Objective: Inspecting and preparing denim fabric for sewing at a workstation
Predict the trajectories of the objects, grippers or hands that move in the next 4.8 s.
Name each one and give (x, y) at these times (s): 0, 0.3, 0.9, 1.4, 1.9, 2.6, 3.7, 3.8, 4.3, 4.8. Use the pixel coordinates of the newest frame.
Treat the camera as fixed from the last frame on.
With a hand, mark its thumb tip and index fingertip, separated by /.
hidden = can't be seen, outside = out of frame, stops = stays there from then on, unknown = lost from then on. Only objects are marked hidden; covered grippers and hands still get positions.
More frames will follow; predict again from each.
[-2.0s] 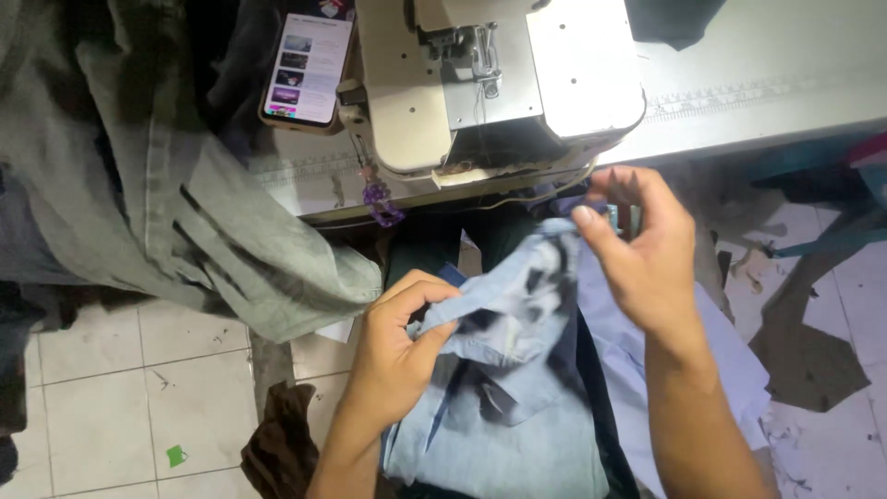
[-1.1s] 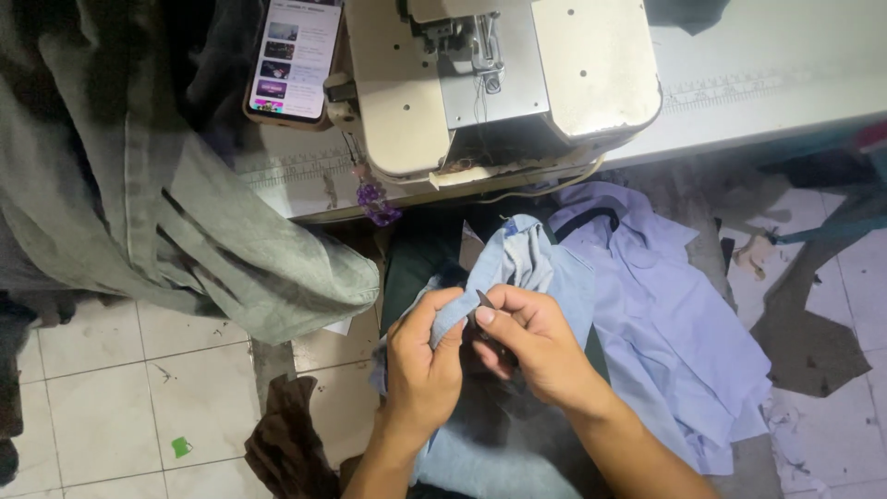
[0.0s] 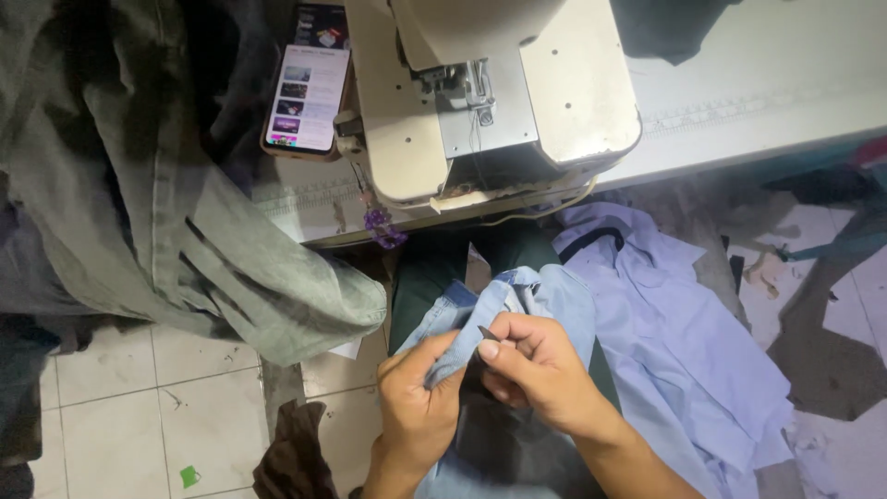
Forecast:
light blue denim jeans: (496, 402) (495, 409) (495, 403) (488, 406) (498, 408) (503, 408) (494, 396) (490, 412) (485, 416) (489, 410)
black thread snips: (491, 337) (491, 342) (508, 326) (560, 329) (583, 294) (610, 242) (561, 332) (536, 363) (536, 382) (575, 354)
left hand: (467, 350)/(470, 339) (458, 365)/(458, 360) (477, 365)/(476, 353) (458, 336)/(459, 322) (446, 272)/(422, 257) (511, 432)/(514, 438) (456, 347)/(448, 360) (494, 350)/(480, 320) (504, 382)/(493, 340) (485, 354)/(490, 330)
right hand: (484, 343)/(493, 362) (485, 351)/(490, 368) (506, 338)/(515, 354) (517, 333)/(534, 322) (537, 299)/(531, 285) (561, 232)/(567, 223) (516, 326)/(505, 323) (492, 360)/(496, 367) (495, 372)/(485, 377) (523, 355)/(513, 356)

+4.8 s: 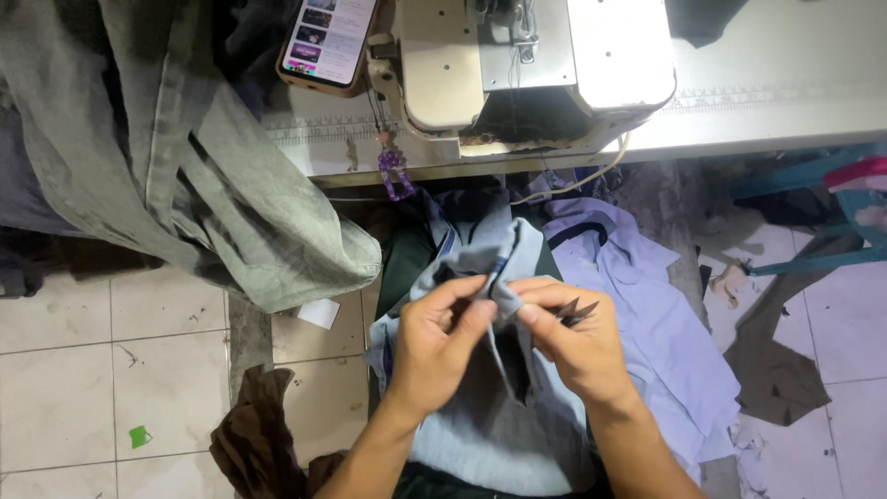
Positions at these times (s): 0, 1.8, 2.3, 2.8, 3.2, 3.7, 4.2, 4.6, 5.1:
light blue denim jeans: (485, 360) (510, 353) (505, 360) (503, 363) (502, 366) (503, 369) (504, 369) (504, 374) (511, 372)
black thread snips: (574, 313) hidden (547, 312) (542, 312) (542, 313) (540, 318) (539, 331) (536, 331) (537, 324)
left hand: (489, 305)/(493, 284) (474, 262)/(485, 252) (509, 308)/(513, 284) (512, 306)/(514, 285) (513, 309)/(513, 290) (501, 315)/(510, 280) (507, 317)/(506, 317) (511, 327)/(507, 330) (508, 323)/(508, 318)
right hand: (524, 311)/(513, 312) outside (526, 327)/(539, 349) (530, 321)/(532, 345) (525, 322)/(525, 342) (526, 326)/(532, 351) (533, 334)/(524, 347) (534, 340)/(527, 353) (529, 333)/(528, 353)

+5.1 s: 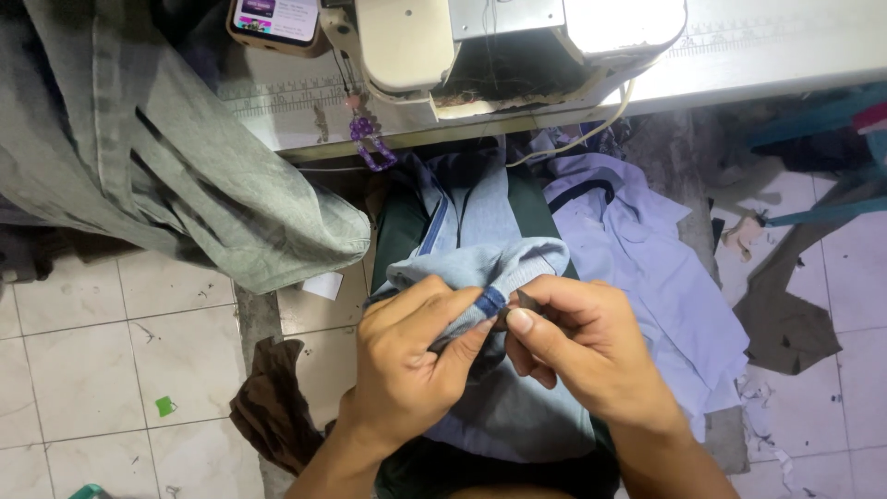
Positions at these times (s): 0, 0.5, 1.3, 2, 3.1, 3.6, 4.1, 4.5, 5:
light blue denim jeans: (493, 360) (472, 375) (475, 364) (476, 350) (478, 360) stops
black thread snips: (523, 305) (488, 309) (480, 299) (489, 264) (478, 267) (488, 284) (481, 277) (474, 268) (474, 293)
left hand: (488, 308)/(489, 302) (451, 319)/(450, 316) (434, 311)/(441, 292) (424, 286)/(435, 279) (451, 273)/(459, 264) (450, 298)/(449, 285) (451, 279)/(458, 263) (450, 293)/(445, 278) (442, 306)/(441, 290)
right hand: (513, 316)/(515, 336) (482, 319)/(495, 341) (473, 309)/(478, 328) (482, 282)/(484, 308) (467, 279)/(458, 298) (480, 297)/(478, 311) (472, 284)/(470, 304) (466, 281)/(461, 296) (451, 305)/(455, 318)

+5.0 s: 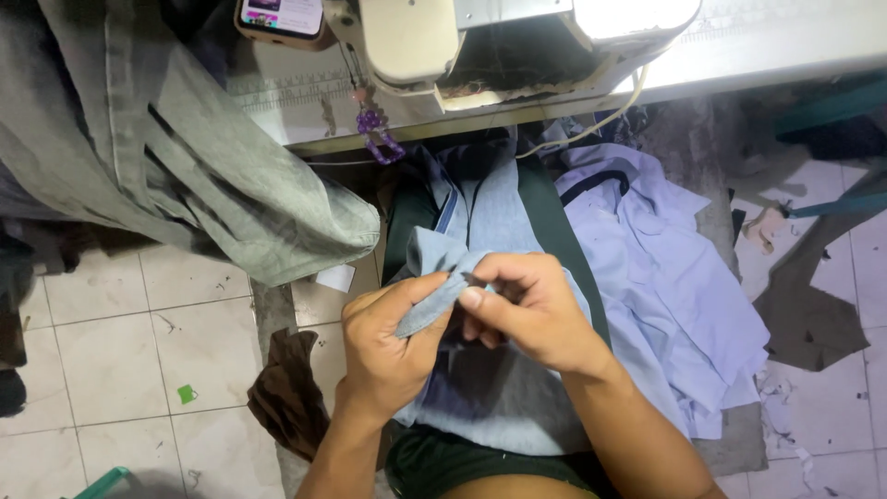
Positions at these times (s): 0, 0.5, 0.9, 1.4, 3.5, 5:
light blue denim jeans: (485, 355) (473, 352) (464, 362) (452, 333) (438, 213) (450, 337)
black thread snips: (485, 286) (476, 295) (469, 271) (498, 270) hidden (475, 272)
left hand: (453, 298)/(453, 282) (387, 304)/(419, 276) (445, 286)/(443, 266) (449, 279)/(453, 272) (439, 211)/(444, 206) (439, 267)/(454, 251)
right hand: (462, 297)/(466, 310) (456, 302)/(467, 315) (456, 283)/(467, 303) (488, 278)/(493, 289) (448, 214)/(452, 241) (469, 285)/(471, 295)

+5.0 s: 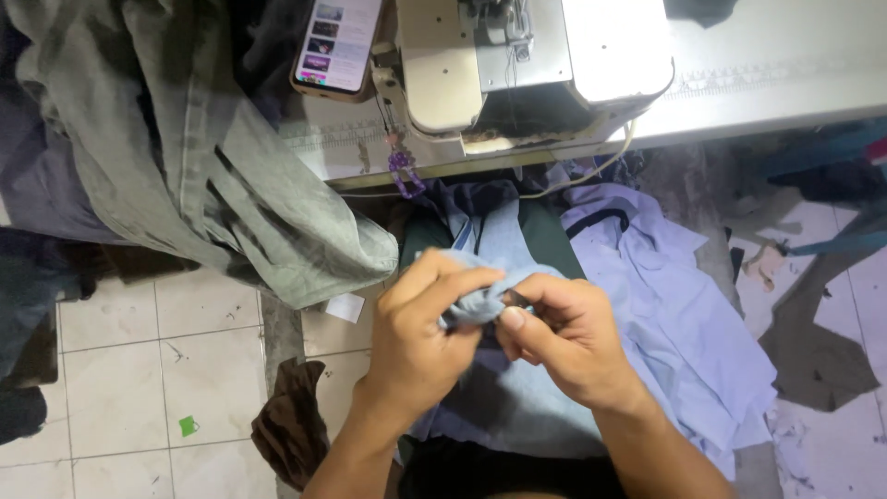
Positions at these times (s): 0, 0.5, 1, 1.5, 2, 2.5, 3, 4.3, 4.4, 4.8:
light blue denim jeans: (492, 360) (500, 356) (503, 350) (507, 345) (506, 345) (495, 338) stops
black thread snips: (513, 301) (509, 280) (507, 273) (506, 271) (495, 274) (512, 277) (557, 299) (486, 276) (488, 274) (514, 276)
left hand: (482, 295)/(497, 280) (492, 282)/(491, 267) (496, 281)/(498, 265) (491, 289)/(494, 258) (483, 290)/(485, 264) (456, 305)/(465, 277) (474, 256)/(481, 245) (463, 280)/(475, 282) (467, 282)/(475, 278) (484, 291)/(492, 275)
right hand: (509, 312)/(509, 322) (502, 291)/(504, 308) (498, 282)/(494, 299) (500, 276)/(511, 300) (485, 283)/(490, 305) (506, 288)/(514, 306) (522, 309)/(536, 285) (482, 283)/(481, 301) (485, 281)/(486, 304) (513, 273)/(516, 298)

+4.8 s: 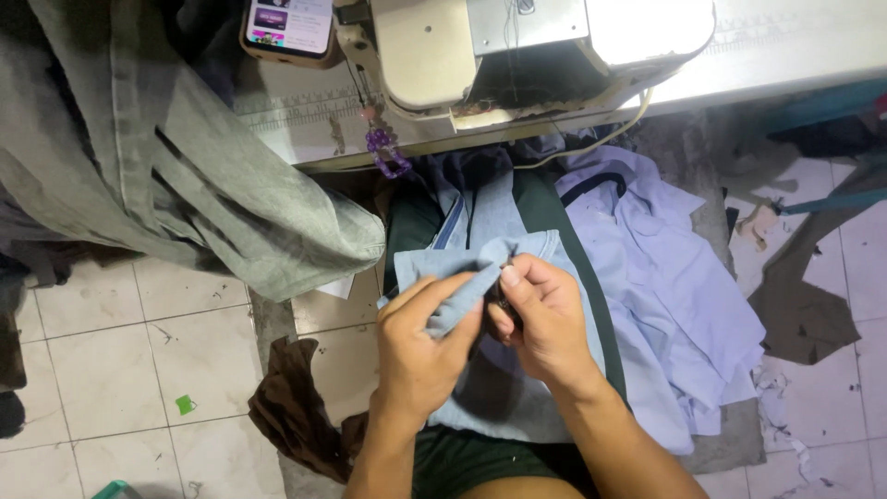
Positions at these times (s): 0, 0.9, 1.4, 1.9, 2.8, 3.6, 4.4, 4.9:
light blue denim jeans: (488, 349) (487, 348) (491, 354) (491, 360) (491, 361) (491, 364) (510, 350) (502, 375)
black thread snips: (503, 277) (507, 279) (505, 288) (492, 311) (495, 305) (486, 295) (560, 265) (522, 281)
left hand: (470, 300)/(479, 280) (468, 307)/(477, 285) (481, 308)/(482, 290) (463, 318)/(484, 283) (457, 323)/(460, 304) (450, 314)/(461, 280) (494, 290)/(503, 280) (499, 280)/(516, 263)
right hand: (503, 275)/(507, 300) (500, 289)/(507, 306) (495, 300)/(500, 319) (478, 320)/(487, 335) (489, 315)/(501, 336) (478, 309)/(486, 327) (555, 279)/(547, 287) (508, 291)/(504, 295)

